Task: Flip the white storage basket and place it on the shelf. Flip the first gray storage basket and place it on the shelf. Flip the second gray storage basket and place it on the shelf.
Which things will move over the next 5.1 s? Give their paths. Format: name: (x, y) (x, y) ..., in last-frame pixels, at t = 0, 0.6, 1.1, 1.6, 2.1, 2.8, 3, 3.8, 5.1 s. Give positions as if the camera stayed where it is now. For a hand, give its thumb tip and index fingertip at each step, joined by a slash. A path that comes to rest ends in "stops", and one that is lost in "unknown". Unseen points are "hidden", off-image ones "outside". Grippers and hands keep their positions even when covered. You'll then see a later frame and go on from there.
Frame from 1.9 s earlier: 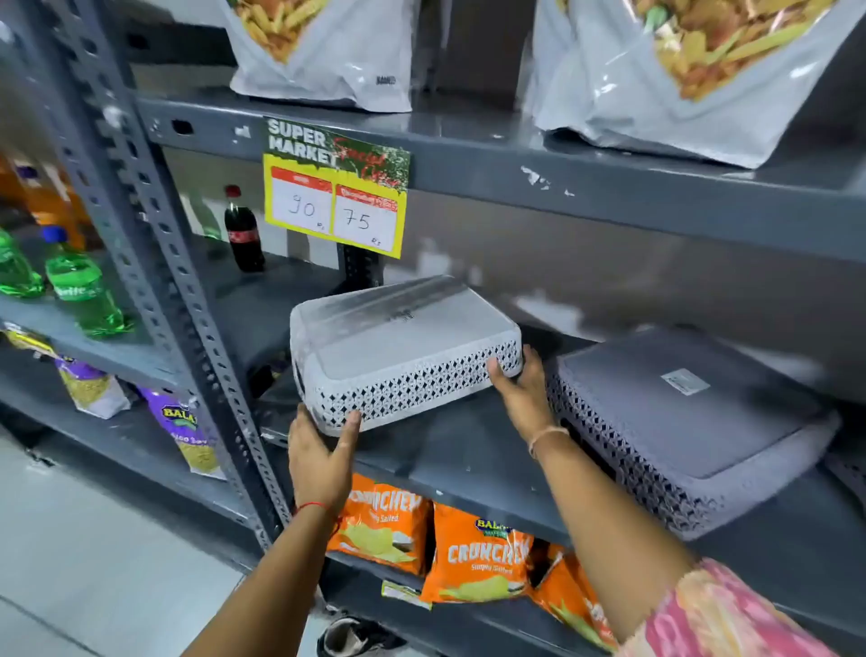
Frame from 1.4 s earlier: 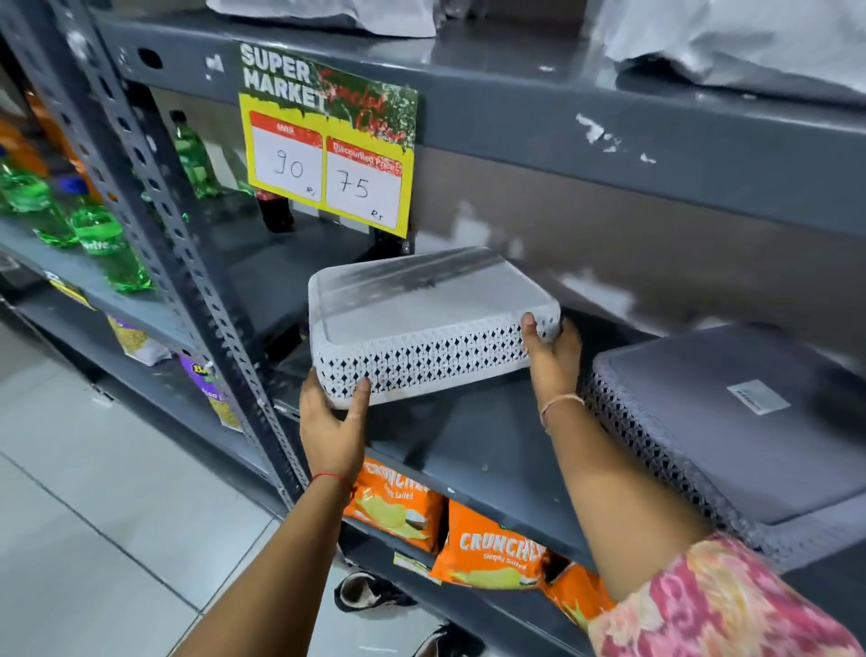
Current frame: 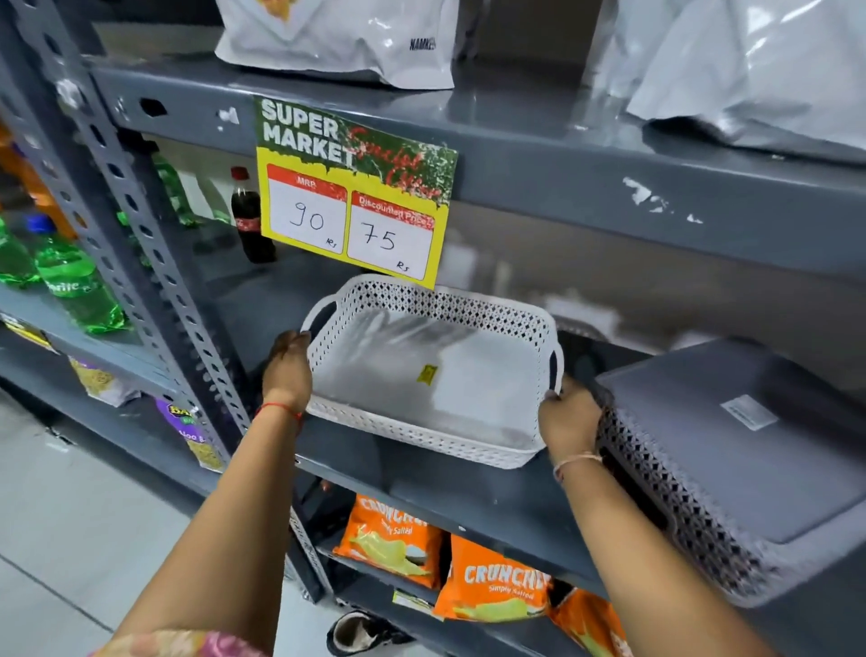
white perforated storage basket: (430, 373) (431, 370) (412, 363) stops
gray perforated storage basket: (744, 454) (744, 454) (747, 456) (739, 453) (810, 397) (757, 378) (757, 412) (747, 467) (860, 502)
left hand: (299, 338)/(301, 335) (316, 327)/(299, 328) (733, 499)/(613, 427) (809, 585)/(674, 520) (674, 424)/(648, 391) (612, 363)/(665, 373) (614, 340)/(651, 357) (749, 397)/(682, 379) outside
right hand: (557, 399)/(552, 386) (551, 406)/(586, 380) (817, 464)/(837, 436) outside outside outside outside outside outside

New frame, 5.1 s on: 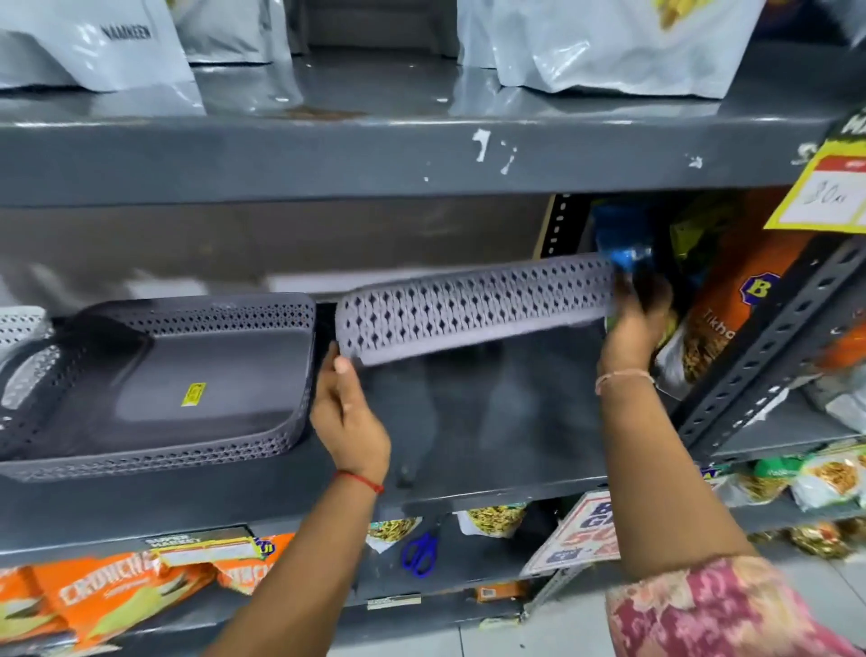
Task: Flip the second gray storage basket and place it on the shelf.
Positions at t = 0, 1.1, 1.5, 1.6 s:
gray perforated storage basket: (476, 306) (470, 347) (469, 363) (469, 362)
left hand: (341, 350)/(341, 351) (338, 299)/(382, 305) stops
right hand: (614, 278)/(635, 269) (590, 325)/(577, 315) (585, 337)/(582, 329) (586, 339)/(584, 331)

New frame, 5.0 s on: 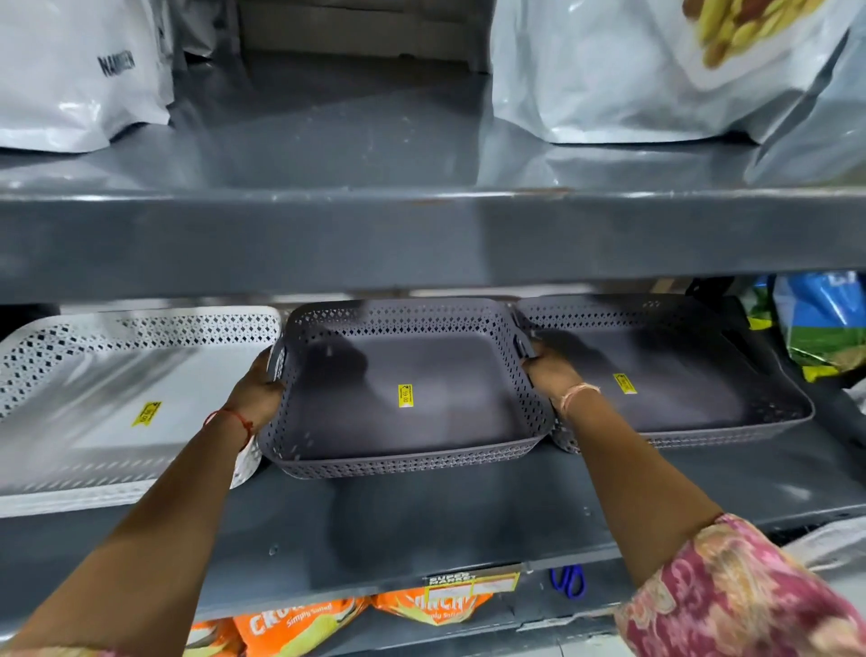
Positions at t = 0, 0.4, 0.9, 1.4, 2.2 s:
gray perforated storage basket: (406, 387) (413, 419) (417, 441) stops
left hand: (295, 385)/(292, 352) (285, 422)/(285, 373) (280, 447)/(276, 393) (276, 442)/(266, 394) (278, 434)/(259, 393)
right hand: (527, 362)/(522, 348) (538, 391)/(534, 377) (552, 414)/(548, 385) (547, 413)/(550, 384) (543, 411)/(558, 377)

